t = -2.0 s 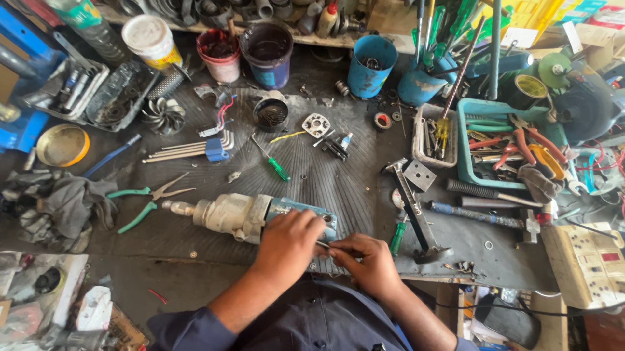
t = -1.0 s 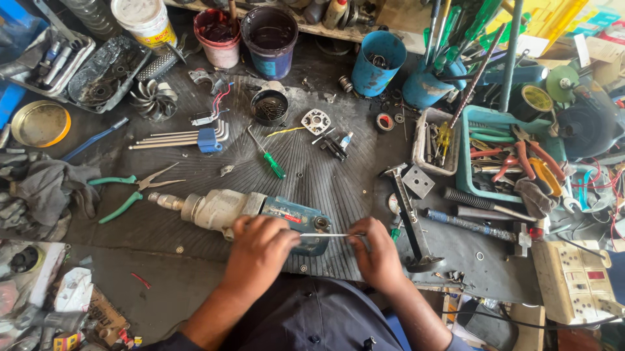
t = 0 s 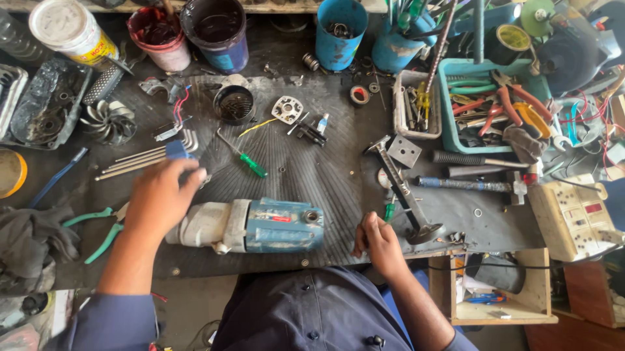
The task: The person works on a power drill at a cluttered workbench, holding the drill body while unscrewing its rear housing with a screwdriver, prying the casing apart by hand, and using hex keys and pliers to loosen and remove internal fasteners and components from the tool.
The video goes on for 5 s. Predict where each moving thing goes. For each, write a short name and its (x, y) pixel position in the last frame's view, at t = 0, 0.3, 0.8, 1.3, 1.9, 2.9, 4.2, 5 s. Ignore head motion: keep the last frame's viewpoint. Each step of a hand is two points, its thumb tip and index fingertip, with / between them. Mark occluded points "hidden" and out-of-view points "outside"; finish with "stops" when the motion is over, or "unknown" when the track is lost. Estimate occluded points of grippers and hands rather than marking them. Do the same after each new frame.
blue and grey power drill: (242, 225) (234, 228) (228, 270) (225, 232) (231, 209) (230, 201) (237, 199) (245, 195)
single silver hex key: (372, 220) (357, 208) (352, 249) (365, 206) (356, 216) hidden hidden hidden
left hand: (203, 172)/(195, 164) (209, 217)/(198, 205) (214, 298)/(210, 237) (218, 254)/(208, 208) (242, 241)/(235, 186) (267, 227)/(266, 176) (272, 228)/(271, 169) (269, 224)/(271, 166)
right hand: (369, 214)/(363, 233) (341, 213)/(329, 211) (332, 255)/(327, 243) (345, 214)/(331, 203) (338, 222)/(339, 216) (296, 160)/(281, 152) (312, 149)/(291, 163) (280, 272)/(269, 250)

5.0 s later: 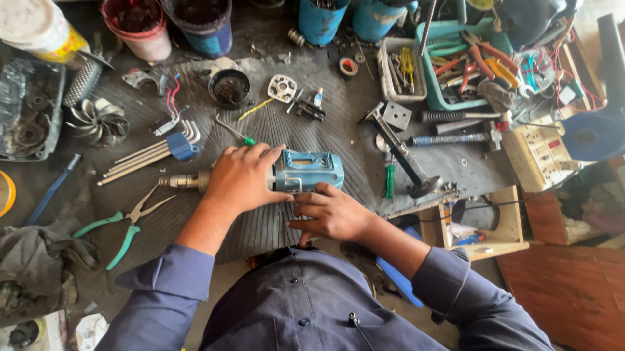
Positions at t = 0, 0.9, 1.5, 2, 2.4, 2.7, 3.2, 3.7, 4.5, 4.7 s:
single silver hex key: hidden (285, 216) (312, 196) (331, 194) (340, 192) (342, 190) (341, 183) stops
left hand: (288, 200)/(281, 145) (284, 195)/(271, 156) (288, 184)/(297, 183) (308, 186)/(316, 187) (309, 182)/(317, 186) (349, 195)/(344, 178) (338, 187)/(337, 180) (336, 188)/(336, 181) (338, 183)/(336, 182) (338, 189)/(338, 179)
right hand: (305, 242)/(292, 224) (301, 216)/(297, 213) (336, 208)/(329, 206) (350, 199)/(346, 207) (354, 182)/(349, 193) (347, 177)/(347, 182) (350, 179)/(344, 196) (349, 195)/(345, 188) (355, 174)/(344, 179) (353, 192)/(352, 182)

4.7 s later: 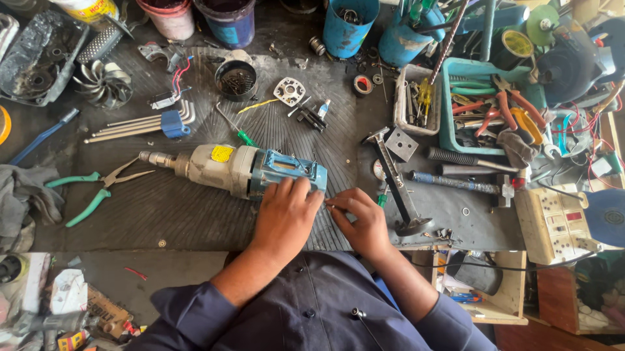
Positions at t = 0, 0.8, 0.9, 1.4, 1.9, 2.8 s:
single silver hex key: (323, 202) (313, 191) (313, 193) (307, 196) (304, 195) (324, 205)
left hand: (314, 205)/(317, 194) (324, 228)/(316, 177) (324, 229)/(316, 178) (320, 227)/(317, 178) (318, 227)/(315, 180) (315, 207)/(317, 199)
right hand: (333, 212)/(334, 202) (345, 192)/(327, 215) (340, 192)/(331, 208) (332, 199)/(322, 206) (331, 205)/(327, 208) (331, 209)/(330, 201)

